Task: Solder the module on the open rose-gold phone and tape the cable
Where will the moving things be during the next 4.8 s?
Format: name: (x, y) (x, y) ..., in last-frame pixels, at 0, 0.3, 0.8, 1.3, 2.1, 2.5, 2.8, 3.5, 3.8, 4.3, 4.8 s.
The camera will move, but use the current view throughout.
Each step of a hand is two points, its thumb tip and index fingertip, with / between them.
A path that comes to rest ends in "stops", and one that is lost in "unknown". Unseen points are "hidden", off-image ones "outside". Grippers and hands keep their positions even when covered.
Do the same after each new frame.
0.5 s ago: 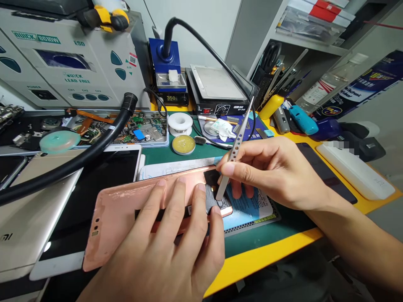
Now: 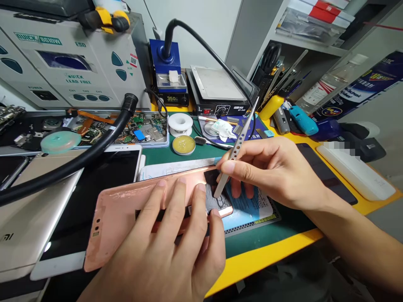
metal tweezers: (236, 149) (235, 150) (236, 151) (237, 152) (236, 154) (235, 154) (238, 155) (238, 152) (239, 155) (239, 154) (255, 133)
left hand: (203, 245)/(215, 217) (205, 240)/(213, 216) (205, 242)/(214, 216) (206, 245)/(212, 217) (209, 244)/(214, 219) (202, 251)/(214, 220) (207, 254)/(217, 223) (218, 248)/(222, 224) (209, 239)/(215, 216) (208, 241)/(215, 216) (197, 238)/(207, 214)
right hand: (213, 170)/(228, 184) (214, 171)/(228, 184) (211, 174)/(230, 185) (213, 181)/(231, 186) (213, 182)/(232, 192) (212, 186)/(229, 192) (215, 180)/(233, 193) (215, 180)/(239, 190) (214, 185)/(238, 197) (215, 180)/(236, 195) (229, 155)/(244, 160)

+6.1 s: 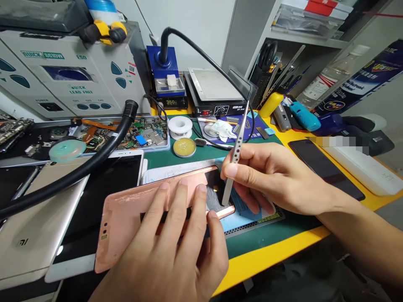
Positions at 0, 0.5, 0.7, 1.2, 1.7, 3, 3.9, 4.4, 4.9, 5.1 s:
metal tweezers: (236, 154) (237, 155) (236, 158) (237, 154) (238, 153) (237, 157) (247, 156) stops
left hand: (208, 242)/(211, 220) (209, 243)/(212, 218) (208, 248)/(213, 221) (210, 241)/(214, 219) (220, 249)/(223, 223) (208, 246)/(212, 222) (210, 241)/(216, 221) (211, 242)/(217, 222) (204, 252)/(212, 221) (202, 246)/(213, 218)
right hand: (216, 176)/(234, 186) (214, 177)/(237, 188) (216, 186)/(240, 194) (215, 179)/(235, 188) (216, 173)/(234, 185) (216, 191)/(237, 192) (220, 190)/(242, 185) (224, 183)/(241, 183) (222, 181)/(238, 181) (226, 178)/(243, 184)

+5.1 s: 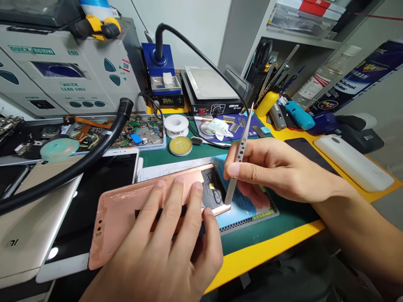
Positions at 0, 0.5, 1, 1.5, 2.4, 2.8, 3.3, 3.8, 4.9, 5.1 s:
metal tweezers: (240, 154) (239, 147) (237, 152) (236, 154) (235, 156) (236, 150) (235, 151) (235, 155) (237, 150) (238, 145)
rose-gold phone back cover: (162, 211) (165, 204) stops
right hand: (219, 175)/(237, 181) (221, 167)/(237, 178) (219, 168)/(232, 181) (218, 178)/(234, 183) (218, 181)/(232, 184) (217, 165)/(234, 176) (218, 170)/(237, 176) (219, 185)/(237, 183) (217, 175)/(236, 178) (218, 164)/(235, 174)

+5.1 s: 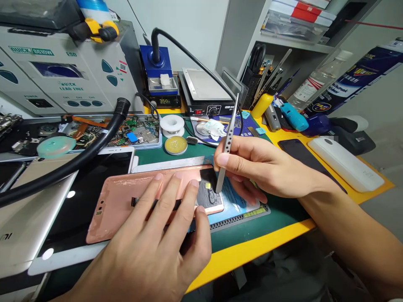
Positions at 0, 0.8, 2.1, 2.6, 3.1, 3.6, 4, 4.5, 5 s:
metal tweezers: (228, 144) (227, 148) (228, 150) (227, 154) (231, 140) (231, 136) stops
left hand: (187, 240)/(200, 216) (188, 243)/(202, 219) (187, 242)/(203, 217) (188, 242)/(203, 216) (207, 245)/(208, 221) (185, 242)/(201, 217) (187, 240)/(203, 215) (189, 238)/(203, 214) (184, 241)/(200, 217)
right hand: (207, 161)/(226, 172) (208, 167)/(225, 175) (212, 168)/(225, 180) (212, 177)/(228, 181) (210, 152)/(230, 167) (209, 153)/(229, 167) (205, 152)/(226, 161) (208, 153)/(225, 163) (208, 149)/(223, 159)

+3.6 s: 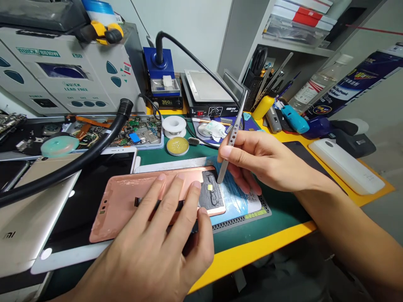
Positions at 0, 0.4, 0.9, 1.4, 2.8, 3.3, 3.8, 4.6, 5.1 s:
right hand: (211, 155)/(230, 168) (208, 153)/(228, 162) (211, 155)/(227, 164) (211, 150)/(225, 160) (210, 150)/(223, 159) (210, 149)/(223, 164) (207, 161)/(226, 170) (206, 162)/(221, 171) (207, 157)/(222, 167)

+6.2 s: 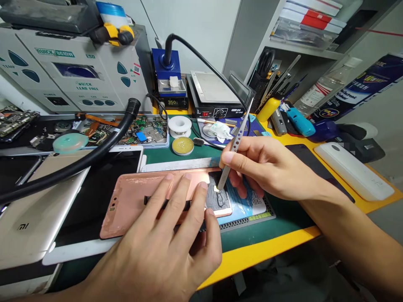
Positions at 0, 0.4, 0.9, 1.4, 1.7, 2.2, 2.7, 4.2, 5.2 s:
metal tweezers: (236, 144) (244, 144) (256, 137) (253, 145) (254, 147) (256, 145) (256, 146) (255, 146) (280, 144)
rose-gold phone back cover: (168, 200) (169, 200) (168, 205) (184, 214) (189, 212) stops
left hand: (197, 241)/(210, 220) (211, 246)/(217, 218) (200, 241)/(213, 203) (222, 276)/(217, 208) (201, 245)/(217, 208) (214, 253)/(217, 207) (226, 285)/(217, 210) (215, 255)/(227, 211) (217, 273)/(222, 214)
right hand: (211, 163)/(229, 173) (215, 171)/(233, 172) (223, 156)/(239, 157) (224, 161)/(244, 166) (224, 163)/(245, 170) (222, 160)/(242, 168) (224, 157)/(243, 166) (223, 160)/(243, 163) (239, 163)/(246, 167)

